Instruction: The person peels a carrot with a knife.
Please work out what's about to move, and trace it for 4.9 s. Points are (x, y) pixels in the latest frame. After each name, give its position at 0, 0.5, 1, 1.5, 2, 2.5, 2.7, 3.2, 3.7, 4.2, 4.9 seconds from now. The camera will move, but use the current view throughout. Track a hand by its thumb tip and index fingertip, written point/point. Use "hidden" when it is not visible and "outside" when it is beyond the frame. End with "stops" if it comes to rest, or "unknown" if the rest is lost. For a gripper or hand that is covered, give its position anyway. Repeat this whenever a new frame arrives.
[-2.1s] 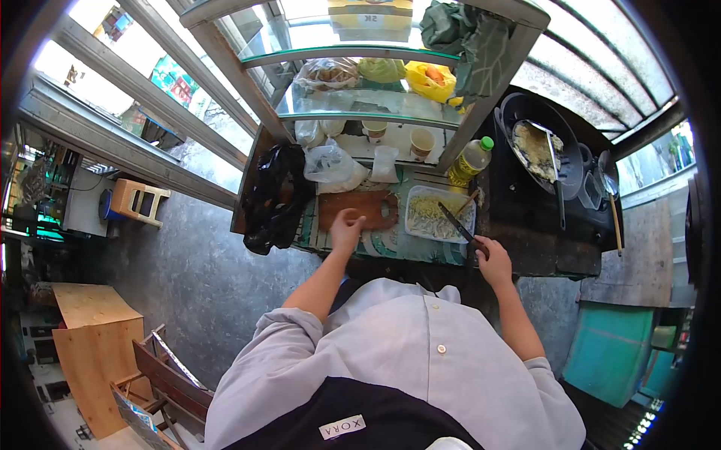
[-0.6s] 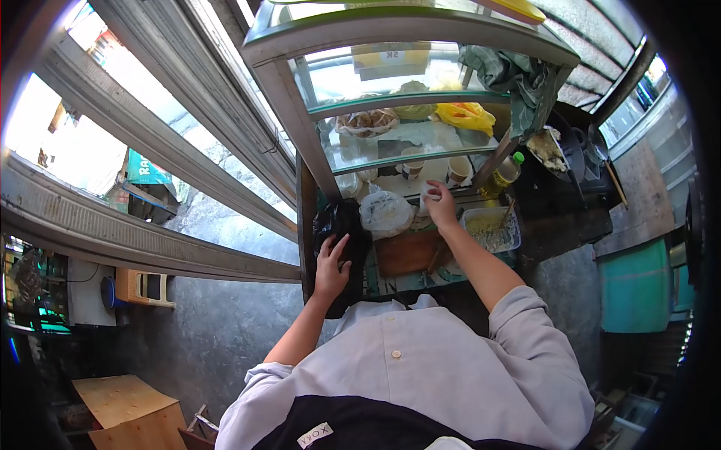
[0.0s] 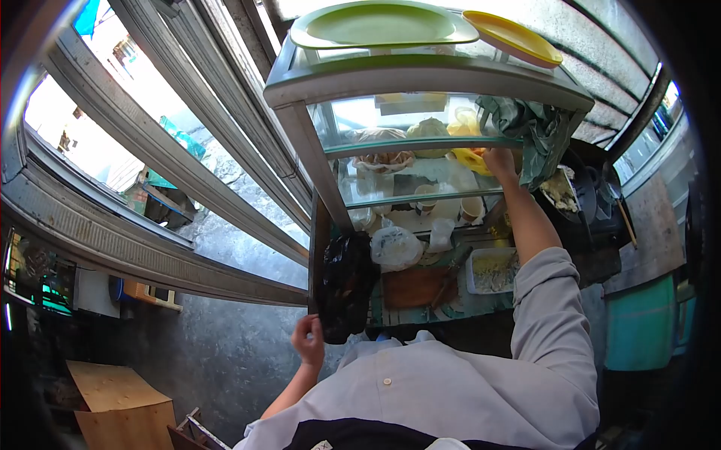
dark-handled kitchen knife: (438, 295) (438, 295) (438, 295) (442, 290) (445, 284) (475, 266) (472, 282) (435, 292) stops
orange carrot: hidden hidden (484, 154) (468, 273) (419, 286) stops
left hand: (326, 326)/(321, 315) (303, 320)/(284, 320) (402, 286)/(390, 280) (469, 293)/(458, 281) (420, 289)/(411, 272) (420, 299)/(408, 293) stops
right hand: (484, 151)/(486, 141) (473, 142)/(476, 134) (490, 175)/(495, 164) (490, 255)/(475, 255) (437, 302)/(436, 292) (483, 286)/(483, 278) (481, 295)/(476, 288) (454, 307)/(453, 304) (454, 307)/(452, 297) (457, 307)/(451, 299) (449, 303)/(447, 298)

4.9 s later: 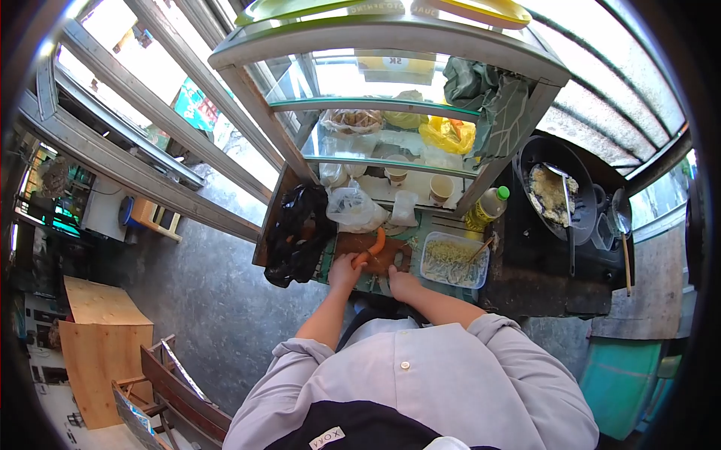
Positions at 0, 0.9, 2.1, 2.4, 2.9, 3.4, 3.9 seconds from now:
dark-handled kitchen knife: (379, 264) hidden (434, 288) (433, 282) (443, 248) (410, 212) (347, 151)
orange carrot: (370, 252) (371, 251) (382, 192) (419, 123) (428, 138) (361, 147) (357, 146)
tapered carrot half: hidden hidden (404, 202) (437, 126) hidden hidden hidden
left hand: (365, 264)/(357, 255) (367, 267)/(358, 260) (396, 207)/(389, 207) (437, 119)/(435, 118) (421, 151)/(429, 140) (350, 122)/(368, 119) (351, 119)/(374, 125)
right hand: (393, 278)/(394, 274) (392, 278)/(393, 276) (419, 312)/(432, 305) (420, 310)/(432, 303) (424, 281)/(429, 280) (411, 202)/(416, 194) (365, 201)/(379, 182)

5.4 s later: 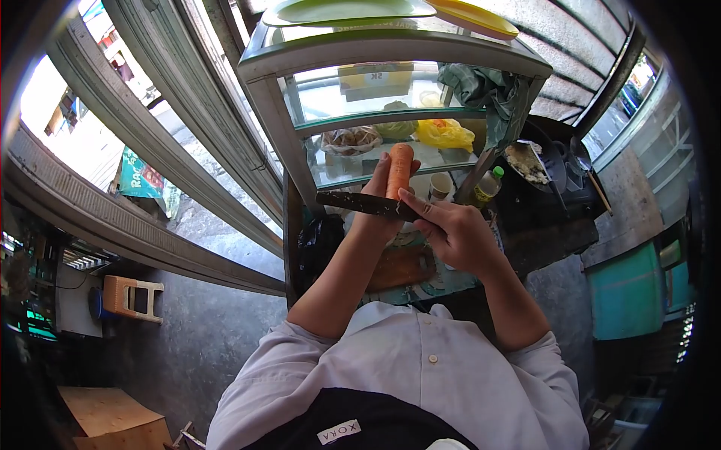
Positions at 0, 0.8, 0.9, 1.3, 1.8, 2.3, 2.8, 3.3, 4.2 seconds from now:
dark-handled kitchen knife: (370, 205) (331, 216) (324, 215) (300, 215) (294, 231) (288, 226) (311, 221) (349, 231) (338, 246)
orange carrot: (399, 175) (358, 198) (349, 201) (327, 219) (313, 246) (300, 259) (295, 247) (301, 249) (289, 254)
left hand: (380, 155)/(402, 155) (337, 182)/(359, 175) (326, 187)/(350, 180) (306, 205)/(328, 198) (296, 236)/(313, 233) (286, 245)/(291, 236) (303, 252)/(287, 235) (311, 256)/(295, 237) (275, 242)/(290, 238)
right hand: (418, 225)/(403, 192) (382, 228)/(358, 202) (373, 228)/(349, 203) (346, 228)/(325, 207) (325, 237)/(313, 214) (321, 237)/(306, 222) (342, 231)/(326, 215) (381, 241)/(363, 225) (372, 255)/(352, 240)

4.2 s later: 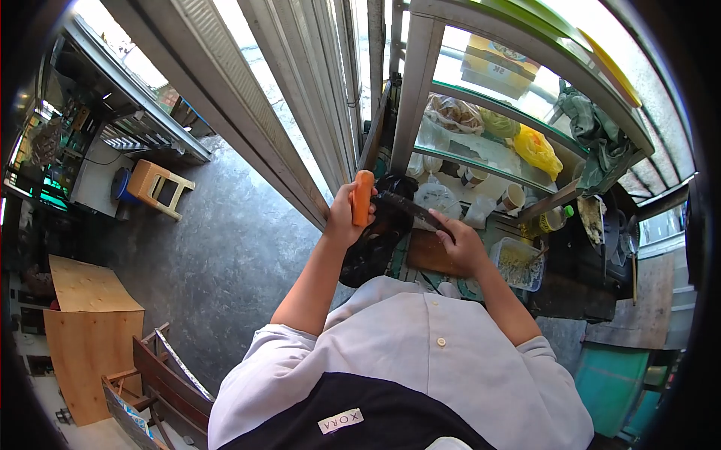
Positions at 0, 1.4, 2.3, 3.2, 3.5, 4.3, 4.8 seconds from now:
dark-handled kitchen knife: (413, 210) (392, 196) (406, 174) (400, 154) (390, 167) (383, 160) (361, 191)
orange carrot: (363, 198) (419, 185) (422, 193) (409, 198) (399, 196) (391, 206) (380, 201)
left hand: (354, 180)/(369, 183) (406, 162)/(422, 156) (406, 167)/(423, 168) (394, 173)/(414, 174) (385, 173)/(406, 175) (377, 186)/(392, 178) (366, 182)/(381, 177)
right hand: (441, 233)/(431, 211) (433, 224)/(421, 190) (444, 205)/(436, 171) (432, 188)/(422, 157) (427, 188)/(416, 160) (412, 180)/(403, 157) (397, 206)/(382, 183)

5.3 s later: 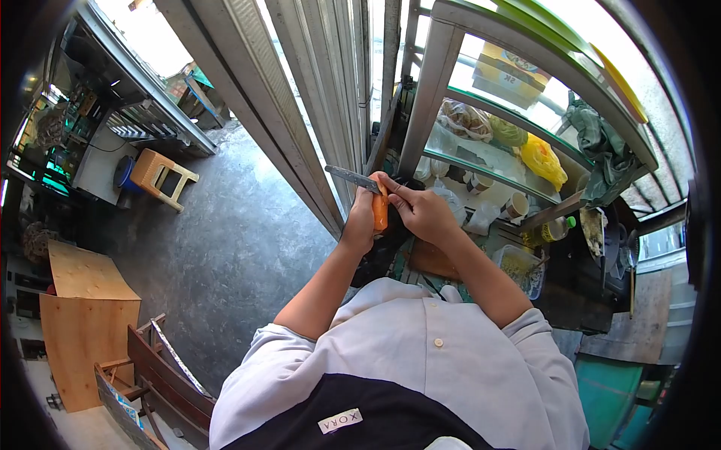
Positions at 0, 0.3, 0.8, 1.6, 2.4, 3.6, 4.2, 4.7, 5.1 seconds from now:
dark-handled kitchen knife: (363, 181) (363, 186) (376, 198) (376, 190) (388, 184) (413, 242) (401, 182) (381, 208) (380, 213)
orange carrot: (380, 202) (379, 205) (390, 217) (388, 218) (364, 212) (361, 217) (372, 182) (397, 172) (400, 179)
left hand: (366, 184)/(382, 178) (367, 186)/(383, 180) (383, 199)/(395, 192) (379, 203)/(386, 195) (364, 198)/(368, 194) (352, 202)/(370, 206) (355, 168)/(378, 169) (384, 158)/(408, 160) (387, 163)/(412, 166)
right hand: (393, 199)/(382, 175) (395, 200)/(390, 171) (405, 214)/(399, 187) (401, 208)/(396, 191) (411, 213)/(396, 193) (415, 261)/(419, 256) (407, 208)/(411, 200) (415, 222)/(400, 187) (417, 227)/(400, 195)

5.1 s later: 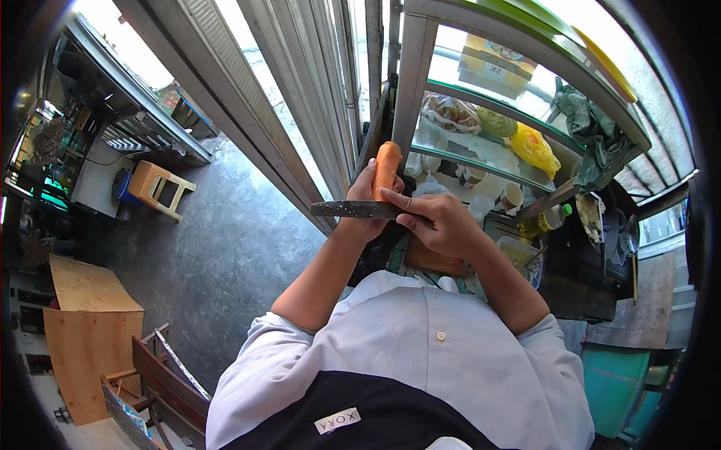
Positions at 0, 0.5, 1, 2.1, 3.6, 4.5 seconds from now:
dark-handled kitchen knife: (365, 209) (373, 213) (374, 193) (369, 178) (365, 172) (368, 206)
orange carrot: (385, 174) (392, 181) (396, 182) (392, 187) (384, 189) (383, 222)
left hand: (371, 160)/(397, 161) (376, 167)/(401, 171) (377, 168)/(403, 166) (376, 172)/(396, 175) (368, 176)/(391, 179) (373, 213)/(389, 215)
right hand: (403, 221)/(384, 190) (409, 226)/(390, 193) (410, 214)/(396, 182) (406, 200)/(395, 168) (405, 188)/(395, 154) (397, 213)/(388, 197)

